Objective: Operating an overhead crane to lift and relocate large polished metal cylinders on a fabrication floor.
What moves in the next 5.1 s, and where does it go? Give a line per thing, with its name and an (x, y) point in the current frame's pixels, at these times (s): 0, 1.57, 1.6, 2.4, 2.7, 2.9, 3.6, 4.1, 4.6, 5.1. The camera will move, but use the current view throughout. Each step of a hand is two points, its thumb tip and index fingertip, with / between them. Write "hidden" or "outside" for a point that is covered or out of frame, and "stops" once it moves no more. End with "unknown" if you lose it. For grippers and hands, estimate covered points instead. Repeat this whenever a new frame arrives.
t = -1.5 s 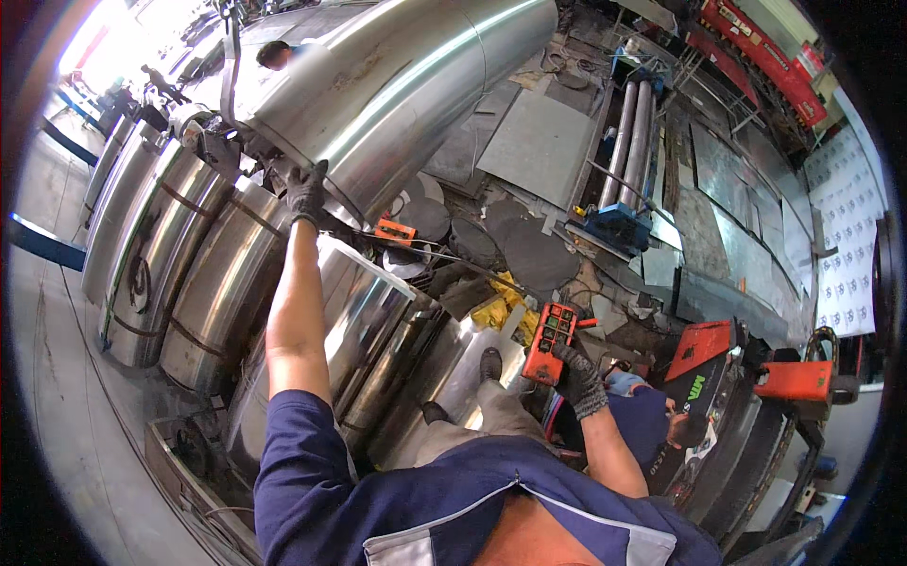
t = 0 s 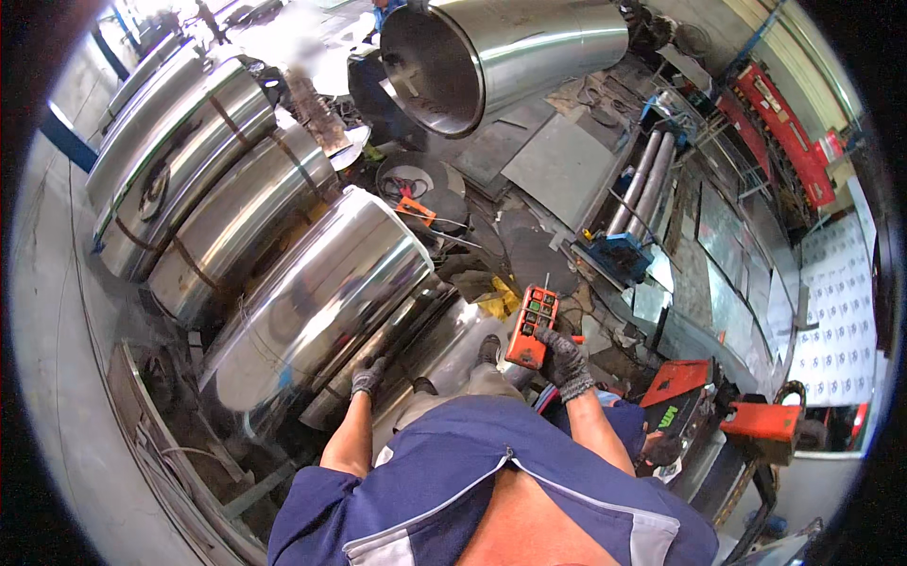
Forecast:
orange crane remote control: (533, 327) (542, 335) (541, 334) (523, 339) (520, 341) (519, 341) (521, 351) (517, 352) (511, 359) (504, 365)
large hollow polished steel cylinder: (503, 59) (563, 88) (561, 87) (551, 57) (535, 58) (526, 56) (509, 87) (529, 97) (538, 97) (547, 98)
left hand: (385, 358)/(374, 356) (374, 370)/(370, 368) (373, 371)/(369, 369) (366, 372)/(357, 369) (366, 370)/(359, 367) (368, 371)/(361, 368) (373, 374)/(364, 370) (375, 374)/(366, 370) (381, 375)/(371, 376) (377, 380)/(371, 380)
right hand: (544, 331)/(532, 319) (560, 322)/(543, 317) (560, 322)/(543, 317) (542, 323)/(523, 317) (538, 323)/(521, 320) (536, 323)/(520, 321) (538, 334)/(522, 331) (535, 333)/(520, 331) (528, 343)/(518, 338) (519, 348)/(505, 345)

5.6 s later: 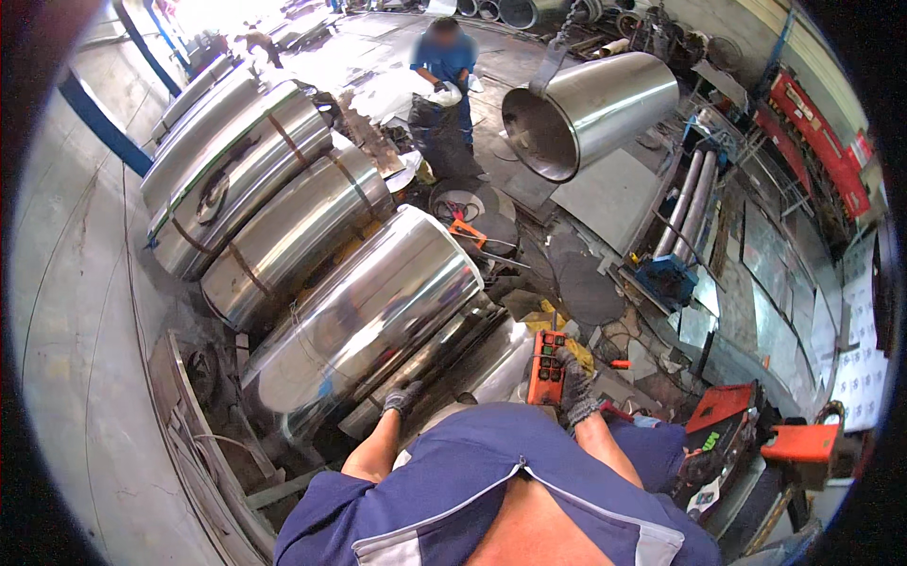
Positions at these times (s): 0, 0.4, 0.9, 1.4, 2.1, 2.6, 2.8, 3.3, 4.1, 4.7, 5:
orange crane remote control: (547, 368) (553, 368) (555, 372) (556, 365) (557, 364) (560, 362) (560, 361) (555, 365) (562, 353) (569, 347) (569, 346)
large hollow polished steel cylinder: (591, 113) (585, 107) (579, 106) (560, 112) (568, 138) (577, 142) (581, 144) (591, 148) (603, 164) (611, 156) (611, 146)
right hand: (565, 349)/(549, 346) (569, 350)/(553, 348) (570, 354)/(555, 352) (570, 347)/(556, 348) (573, 348)/(556, 348) (576, 342)/(561, 344) (573, 342)/(559, 343) (568, 347)/(554, 348) (576, 346)/(560, 341) (579, 348)/(571, 334) (578, 347)/(569, 332)

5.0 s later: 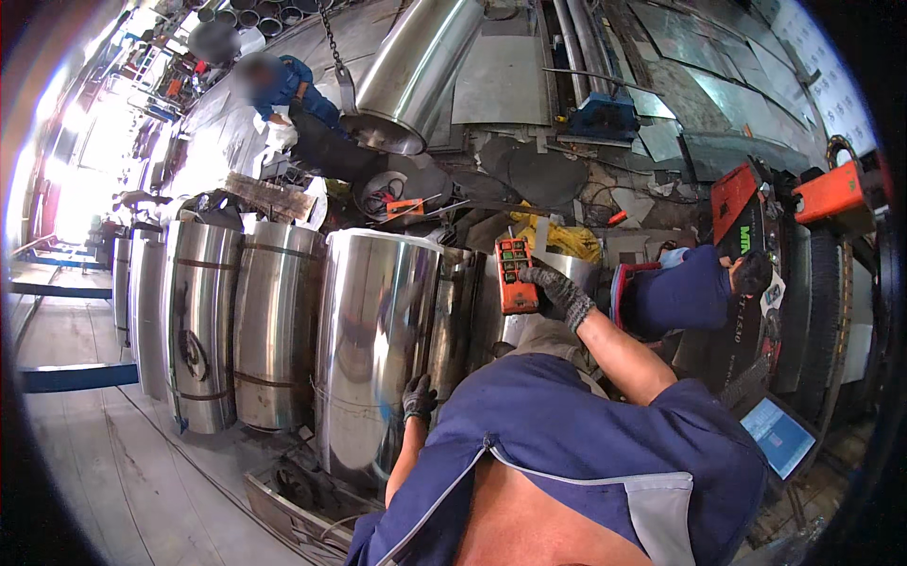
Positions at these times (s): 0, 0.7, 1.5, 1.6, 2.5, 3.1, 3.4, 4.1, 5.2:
orange crane remote control: (516, 276) (522, 278) (530, 289) (532, 290) (527, 308) (526, 309) (525, 305) stops
large hollow polished steel cylinder: (417, 68) (409, 95) (391, 103) (395, 101) (413, 84) (404, 100) (395, 104) (383, 115) (389, 120)
right hand: (523, 273)/(510, 261) (528, 264)/(515, 266) (534, 265)/(523, 272) (536, 268)/(526, 272) (526, 286)/(518, 291) stops

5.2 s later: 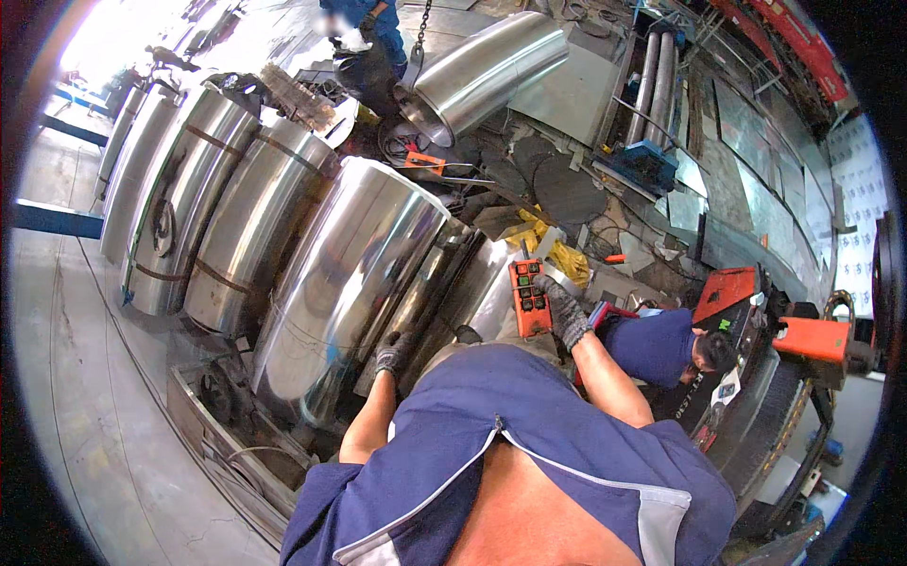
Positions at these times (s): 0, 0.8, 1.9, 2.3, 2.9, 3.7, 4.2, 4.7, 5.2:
orange crane remote control: (530, 297) (527, 301) (516, 307) (518, 328) (522, 306) (541, 281) (544, 274) stops
large hollow polished steel cylinder: (482, 75) (493, 80) (490, 90) (498, 102) (551, 88) (601, 90) (601, 72) stops
left hand: (408, 335)/(402, 330) (410, 333)/(406, 331) (406, 353)/(398, 347) (407, 355)/(402, 351) (404, 356)/(401, 351) (408, 343)/(402, 338) (415, 334)/(411, 336) (419, 330)/(416, 331) (420, 327)/(423, 328)
right hand: (538, 278)/(525, 281) (534, 279)/(523, 280) (519, 286)/(509, 290) (522, 308)/(513, 311) (522, 286)/(515, 292) (544, 259)/(536, 264) (545, 252)/(538, 259) (547, 251)/(540, 258) (550, 247)/(540, 252)

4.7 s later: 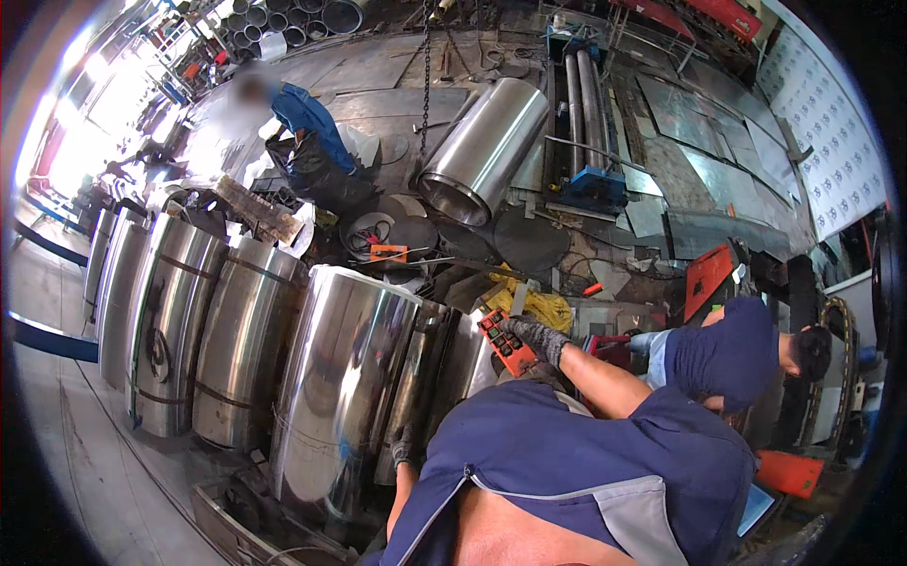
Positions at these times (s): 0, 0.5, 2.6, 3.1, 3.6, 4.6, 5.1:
left hand: (412, 422)/(410, 423) (411, 421)/(415, 420) (410, 452)/(406, 449) (415, 430)/(407, 427) (414, 419)/(411, 421) (415, 423)/(412, 422) (413, 433)/(406, 431)
right hand: (502, 323)/(499, 331) (504, 321)/(497, 327) (519, 311)/(505, 326) (497, 309)/(487, 326) (508, 309)/(498, 326) (506, 318)/(495, 331) (496, 321)/(488, 337)

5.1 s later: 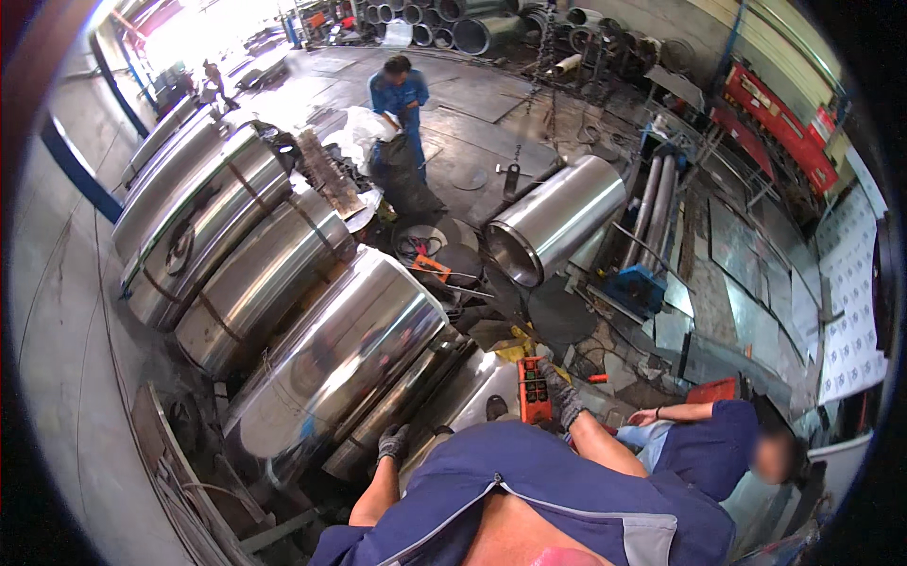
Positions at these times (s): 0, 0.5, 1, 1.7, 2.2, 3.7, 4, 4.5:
orange crane remote control: (534, 391) (532, 395) (505, 408) (507, 425) (502, 424) stops
left hand: (410, 426)/(403, 422) (411, 427)/(403, 425) (393, 440)/(386, 433) (392, 437)/(386, 434) (394, 453)/(392, 453) (391, 441)/(386, 440) stops
right hand: (544, 362)/(530, 372) (537, 357)/(521, 372) (514, 376)/(499, 389) (520, 398)/(505, 404) (514, 396)/(502, 405) (508, 394)/(491, 403) stops

